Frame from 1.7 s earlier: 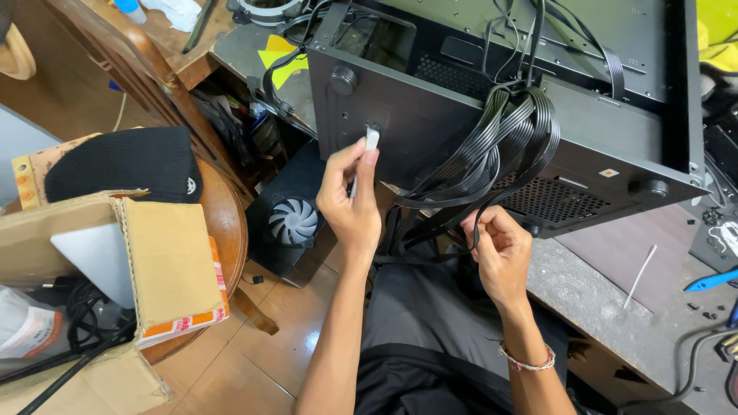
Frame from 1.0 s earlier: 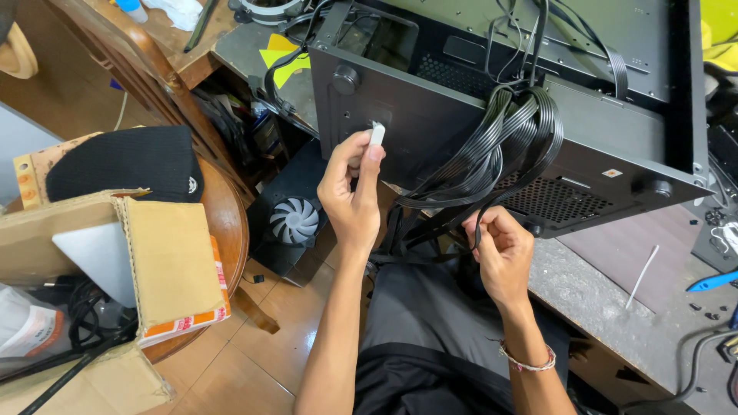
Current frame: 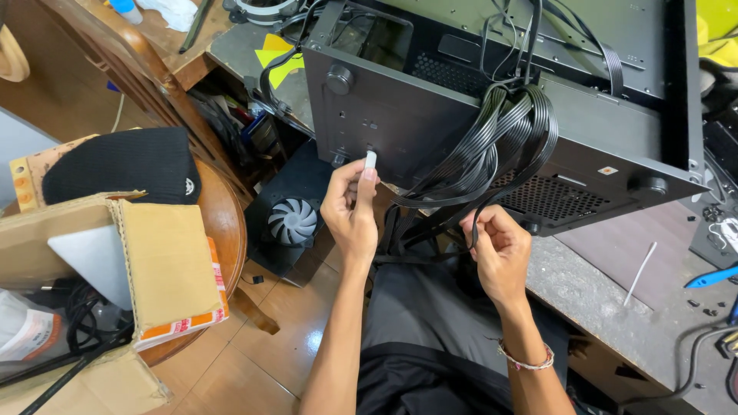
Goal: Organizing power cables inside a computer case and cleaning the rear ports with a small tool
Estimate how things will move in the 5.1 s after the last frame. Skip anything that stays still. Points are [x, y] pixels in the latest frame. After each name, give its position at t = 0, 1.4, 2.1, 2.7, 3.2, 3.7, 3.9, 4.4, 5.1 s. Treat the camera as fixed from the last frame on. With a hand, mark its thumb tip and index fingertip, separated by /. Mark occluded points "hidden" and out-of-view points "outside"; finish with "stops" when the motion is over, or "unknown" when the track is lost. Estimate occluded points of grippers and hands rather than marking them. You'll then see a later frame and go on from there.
white toothbrush: [366, 176] [356, 176] [344, 167] [327, 154] [335, 168] [334, 171] [318, 156] [336, 159] [342, 153]
left hand: [368, 168]/[369, 163] [366, 156]/[368, 146] [347, 153]/[342, 150] [332, 144]/[327, 140] [359, 161]/[357, 159] [362, 169]/[361, 165] [343, 149]/[342, 144] [363, 150]/[362, 146] [361, 131]/[358, 127]

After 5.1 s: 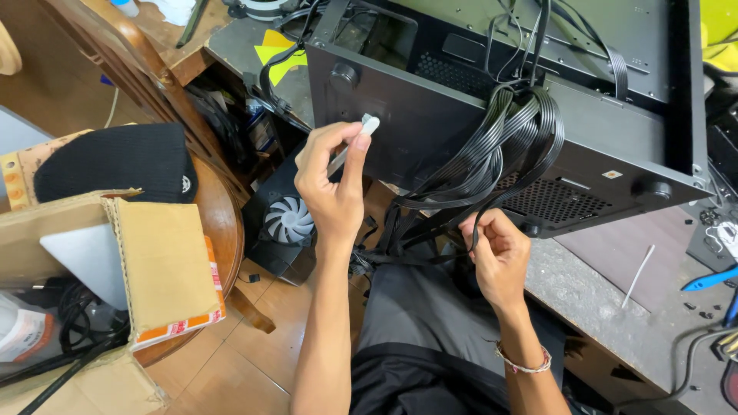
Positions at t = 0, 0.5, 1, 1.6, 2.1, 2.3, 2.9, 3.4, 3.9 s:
white toothbrush: [345, 153] [331, 145] [354, 155] [362, 164] [359, 178] [351, 180] [331, 174] [325, 154] [347, 156]
left hand: [364, 132]/[361, 128] [339, 124]/[338, 119] [372, 133]/[371, 128] [374, 144]/[370, 140] [368, 160]/[366, 156] [356, 165]/[357, 159] [340, 152]/[341, 145] [338, 137]/[335, 127] [365, 145]/[368, 142]

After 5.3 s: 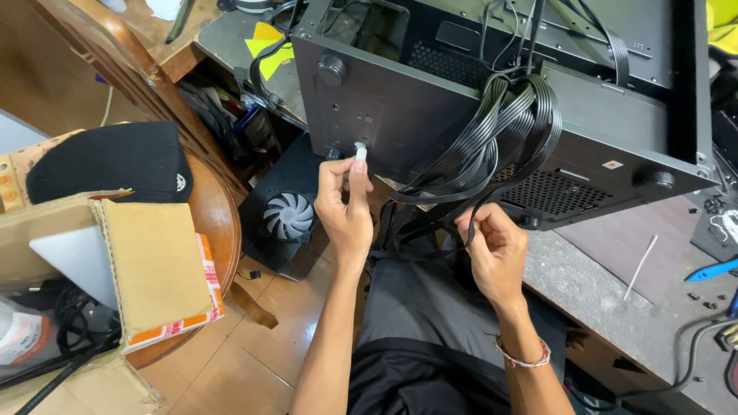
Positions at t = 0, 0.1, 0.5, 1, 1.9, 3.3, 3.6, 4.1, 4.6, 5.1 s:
white toothbrush: [356, 175] [356, 177] [347, 173] [315, 167] [327, 154] [347, 140] [341, 156] [319, 149] [336, 175] [329, 122]
bundle of flat black power cables: [500, 146] [502, 146] [503, 146] [501, 148] [501, 146] [504, 147] [504, 149] [507, 147] [454, 140] [454, 140]
left hand: [357, 163]/[362, 165] [356, 167]/[361, 169] [347, 159]/[354, 161] [322, 146]/[318, 141] [349, 147]/[351, 144] [360, 127]/[357, 125] [359, 132]/[355, 128] [328, 134]/[326, 134] [320, 152]/[320, 148] [286, 95]/[247, 40]
right hand: [459, 217]/[457, 220] [459, 217]/[456, 220] [458, 216]/[455, 219] [457, 217]/[455, 219] [458, 218]/[454, 219] [456, 218]/[454, 220] [455, 218]/[454, 220] [482, 219]/[476, 219] [350, 221]/[363, 174] [331, 162]/[333, 182]

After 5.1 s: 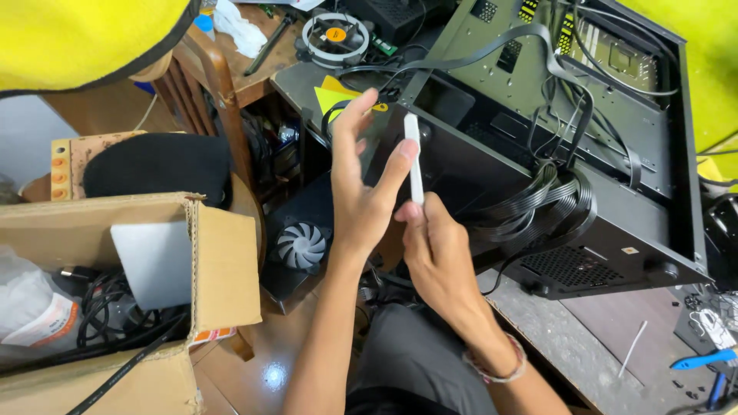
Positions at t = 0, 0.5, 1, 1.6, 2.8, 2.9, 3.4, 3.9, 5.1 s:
white toothbrush: [415, 173] [435, 172] [416, 170] [441, 183] [418, 177] [412, 178] [407, 198] [476, 127] [663, 231]
left hand: [408, 149]/[380, 102] [411, 145]/[395, 95] [394, 152]/[388, 112] [401, 154]/[390, 108] [400, 155]/[389, 108] [393, 154]/[388, 111] [371, 156]/[389, 121] [440, 137]/[410, 82] [666, 261]/[681, 206]
right hand: [412, 206]/[403, 222] [441, 218]/[445, 226] [418, 205]/[407, 211] [436, 211]/[424, 222] [418, 200]/[397, 199] [415, 198]/[396, 194] [431, 233]/[422, 231] [504, 135]/[501, 136] [709, 230]/[710, 257]

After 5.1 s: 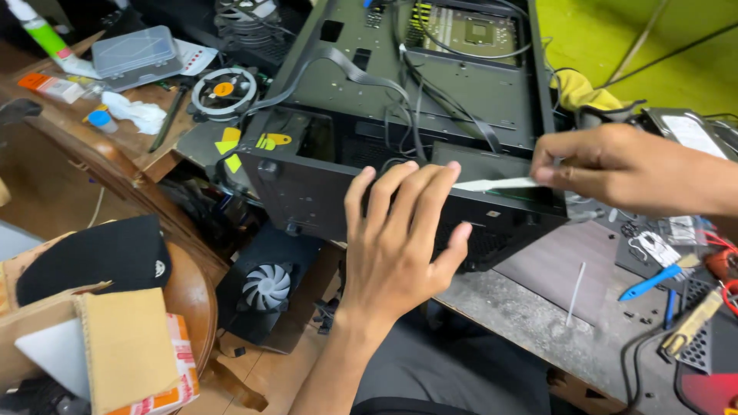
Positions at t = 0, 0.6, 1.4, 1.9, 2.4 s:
white toothbrush: [507, 183] [569, 203] [596, 214] [586, 216] [587, 240]
left hand: [463, 219]/[450, 168] [541, 235]/[526, 165] [513, 224]/[534, 162] [549, 221]/[536, 190] [549, 222]/[536, 201]
right hand: [538, 171]/[553, 194] [607, 199]/[622, 223] [634, 212]/[666, 238] [622, 226]/[623, 240] [619, 254]/[619, 254]

